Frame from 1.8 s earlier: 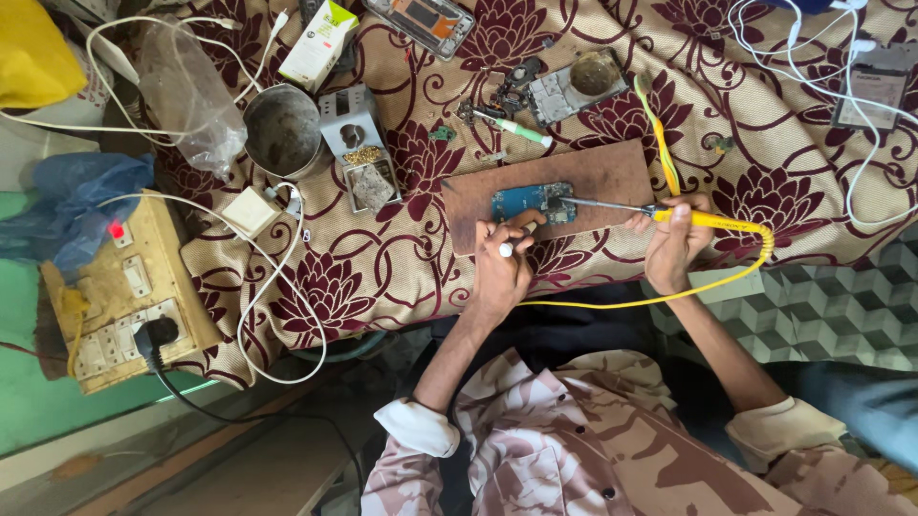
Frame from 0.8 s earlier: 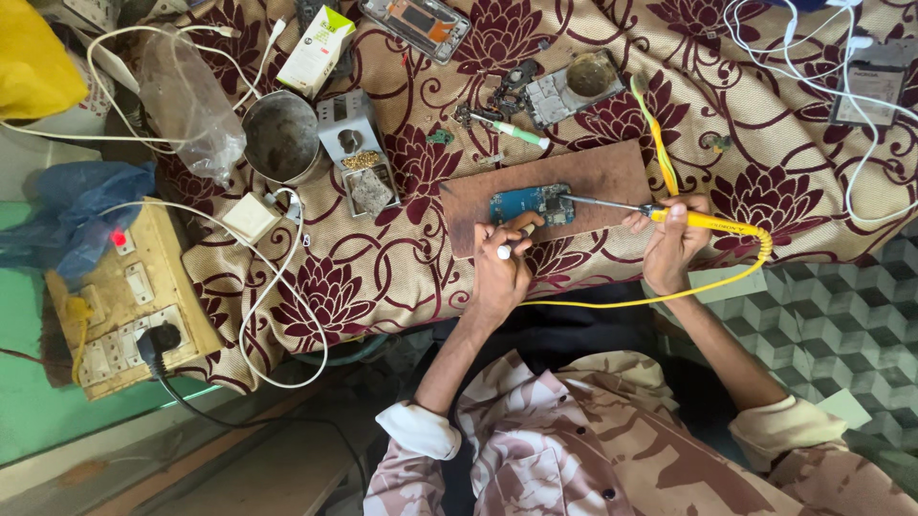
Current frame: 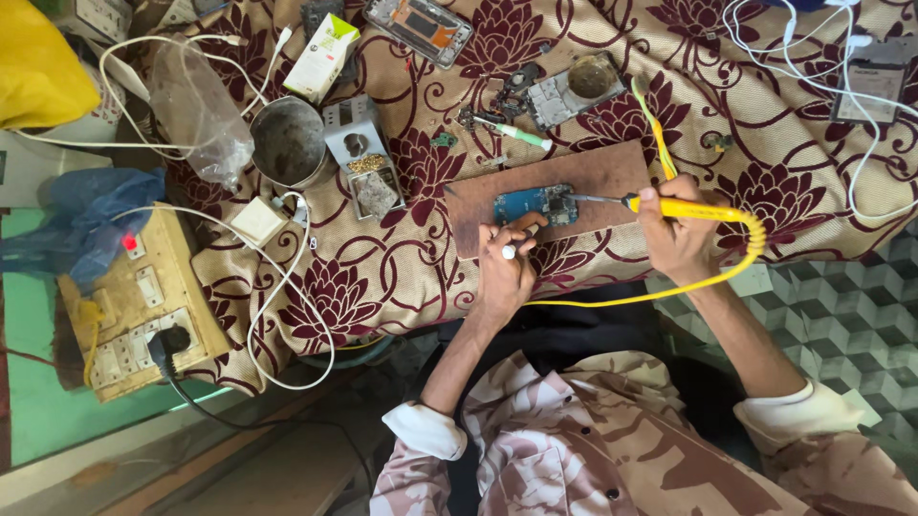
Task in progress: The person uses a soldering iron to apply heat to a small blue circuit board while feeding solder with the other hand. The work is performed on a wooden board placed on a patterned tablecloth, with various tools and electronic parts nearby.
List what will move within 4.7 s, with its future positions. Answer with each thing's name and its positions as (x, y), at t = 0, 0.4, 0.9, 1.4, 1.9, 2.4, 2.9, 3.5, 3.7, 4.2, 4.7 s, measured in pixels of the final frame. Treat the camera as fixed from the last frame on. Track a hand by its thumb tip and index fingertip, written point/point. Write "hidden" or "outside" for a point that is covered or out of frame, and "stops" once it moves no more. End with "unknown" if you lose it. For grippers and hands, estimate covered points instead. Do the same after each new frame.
yellow soldering iron: (664, 208) (636, 182) (640, 173) (699, 206) (695, 216) (692, 215) (692, 214) (693, 215) (689, 214) stops
right hand: (644, 193)/(658, 207) (602, 172)/(627, 197) (611, 167)/(631, 188) (709, 193)/(695, 196) (694, 204)/(685, 204) (695, 203)/(689, 203) (692, 203)/(688, 204) (693, 205)/(688, 206) (689, 203)/(686, 206) (685, 203)/(682, 204) (684, 202)/(676, 204)

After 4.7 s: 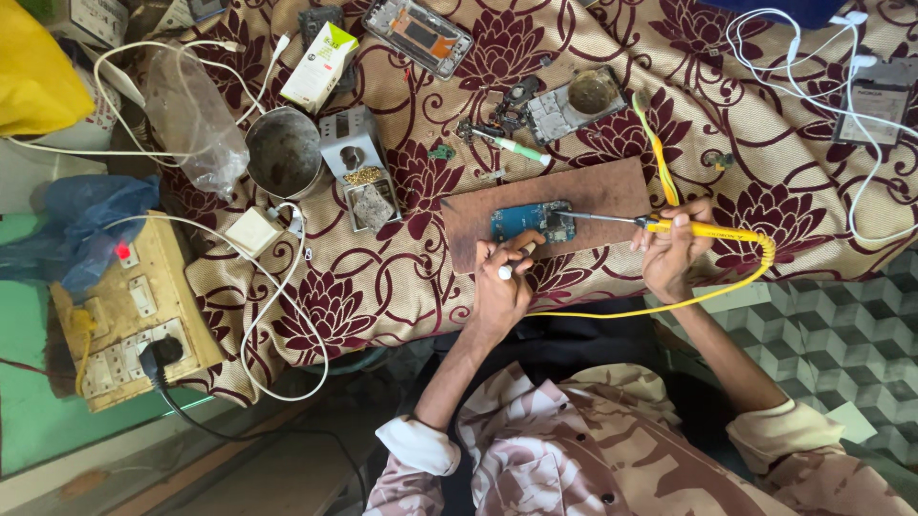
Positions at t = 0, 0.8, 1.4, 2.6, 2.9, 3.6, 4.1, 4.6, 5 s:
right hand: (683, 217)/(675, 218) (678, 212)/(672, 214) (674, 211)/(667, 215) (679, 212)/(668, 209) (671, 209)/(659, 210) (665, 205)/(655, 209) stops

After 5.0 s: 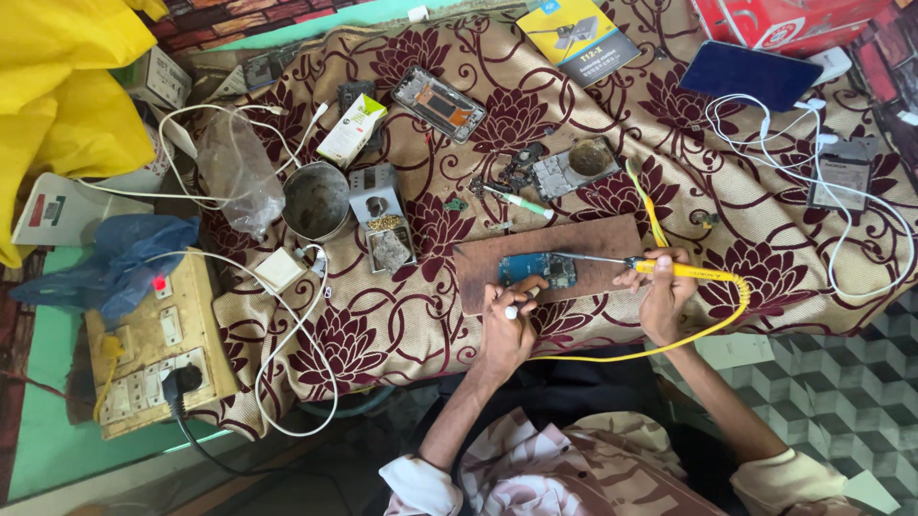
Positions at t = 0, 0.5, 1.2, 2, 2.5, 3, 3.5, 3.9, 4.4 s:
yellow soldering iron: (668, 268) (673, 270) (670, 270) (680, 273) (690, 259) (677, 178) (658, 158) (676, 137) (677, 145)
left hand: (518, 315)/(524, 304) (518, 314)/(523, 299) (515, 309)/(524, 302) (518, 309)/(523, 297) (519, 305)/(527, 298) (529, 304)/(538, 297) (537, 297)/(544, 297) stops
right hand: (663, 260)/(650, 260) (671, 262)/(656, 262) (665, 258)/(653, 262) (682, 262)/(668, 262) (697, 248)/(675, 250) (669, 164)/(670, 172) (649, 142)/(654, 155) (658, 127)/(663, 144) (672, 125)/(667, 146)

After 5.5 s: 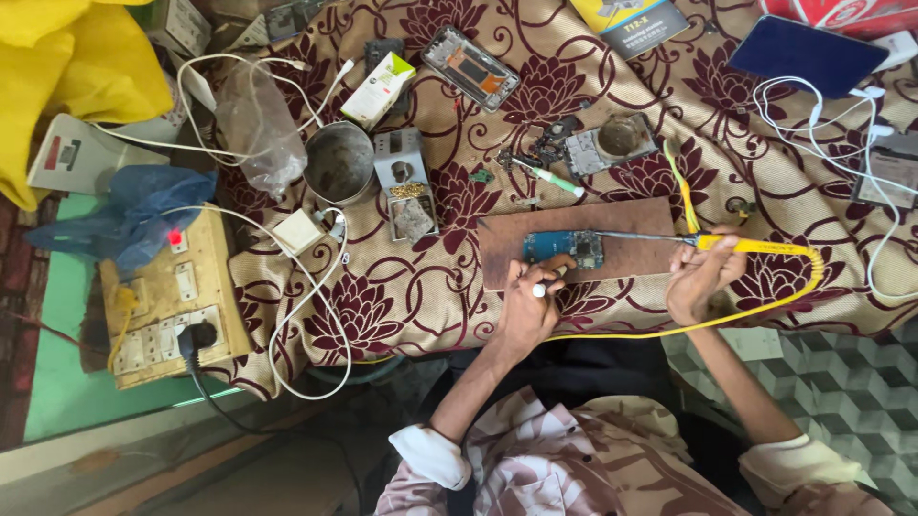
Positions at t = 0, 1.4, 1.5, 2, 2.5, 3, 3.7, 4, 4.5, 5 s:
yellow soldering iron: (726, 244) (703, 245) (704, 246) (706, 246) (709, 246) (704, 242) (697, 244) (704, 250) (691, 250) (695, 253)
small white-capped hand tool: (539, 290) (535, 290) (535, 291) (536, 292) (536, 291) (537, 290) (526, 295) stops
left hand: (548, 286)/(556, 288) (541, 287)/(550, 280) (543, 287)/(550, 281) (543, 288)/(549, 282) (544, 290)/(552, 283) (544, 286)/(552, 282) (535, 292)/(543, 288) (536, 290)/(537, 284) (529, 298)/(538, 295) (528, 298)/(539, 288)
right hand: (733, 241)/(713, 232) (699, 235)/(689, 239) (702, 235)/(690, 241) (703, 235)/(692, 243) (710, 234)/(693, 241) (701, 229)/(686, 239) (690, 232)/(677, 241) (705, 238)/(693, 247) (688, 235)/(678, 243) (691, 238)/(682, 247)

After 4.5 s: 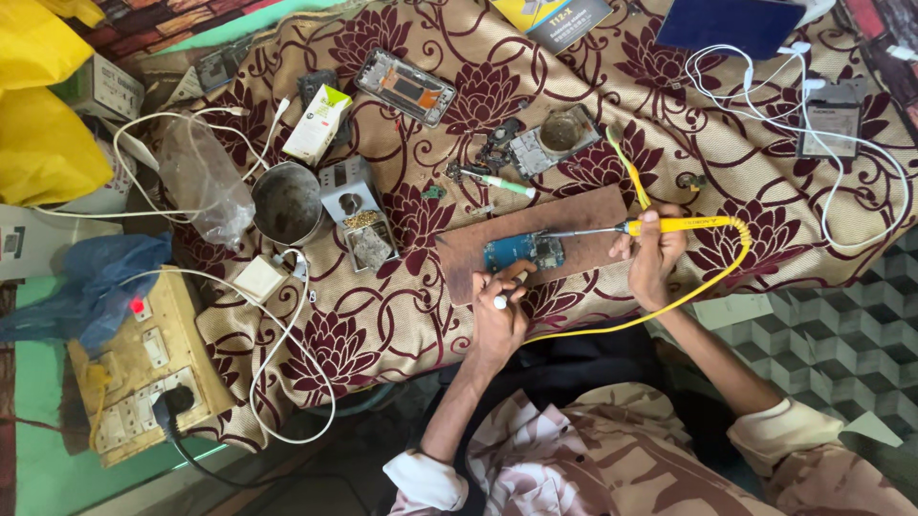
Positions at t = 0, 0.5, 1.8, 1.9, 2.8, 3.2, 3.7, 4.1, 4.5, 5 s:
left hand: (508, 300)/(515, 296) (506, 300)/(514, 289) (506, 301)/(514, 290) (506, 295)/(514, 285) (499, 296)/(509, 287) (502, 291)/(514, 278) (505, 299)/(516, 289) stops

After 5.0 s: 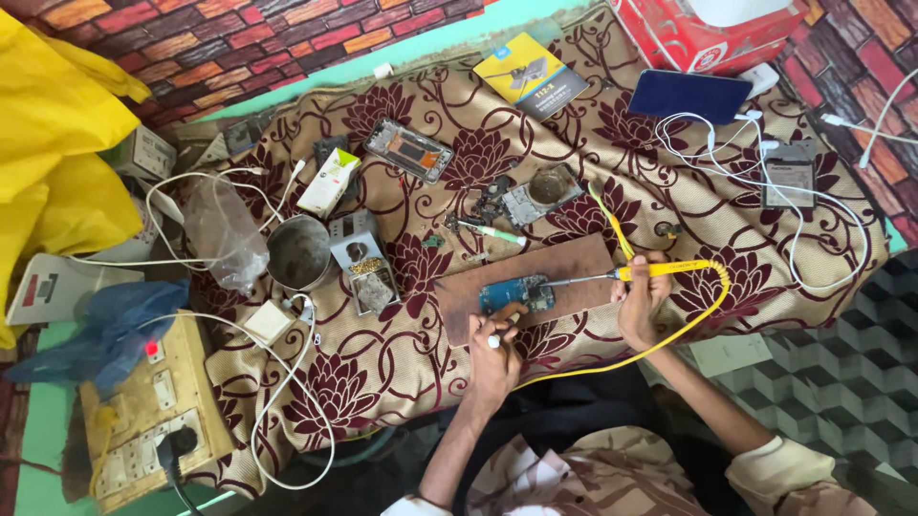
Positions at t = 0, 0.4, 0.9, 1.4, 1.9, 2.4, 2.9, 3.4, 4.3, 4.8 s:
yellow soldering iron: (645, 269) (641, 272) (642, 274) (630, 278) (606, 268) (635, 197) (613, 165) (598, 165) (653, 255) (643, 260)
small white-capped hand tool: (493, 341) (492, 342) (496, 341) (500, 337) (503, 332) (507, 326) (509, 324) (510, 325) (499, 327) (498, 329)
left hand: (502, 341)/(509, 330) (501, 336)/(508, 331) (507, 329)/(505, 326) (508, 331)/(518, 325) (513, 325)/(521, 319) (517, 321)/(526, 313) (519, 320)/(520, 314) (519, 318)/(521, 313) (509, 325)/(515, 314) (508, 323)/(512, 318)
right hand: (639, 259)/(634, 269) (636, 260)/(626, 273) (635, 260)/(627, 273) (621, 268)/(626, 276) (588, 261)/(599, 271) (620, 189)/(626, 190) (595, 160)/(603, 169) (578, 160)/(586, 167) (658, 243)/(636, 244) (638, 251)/(622, 254)

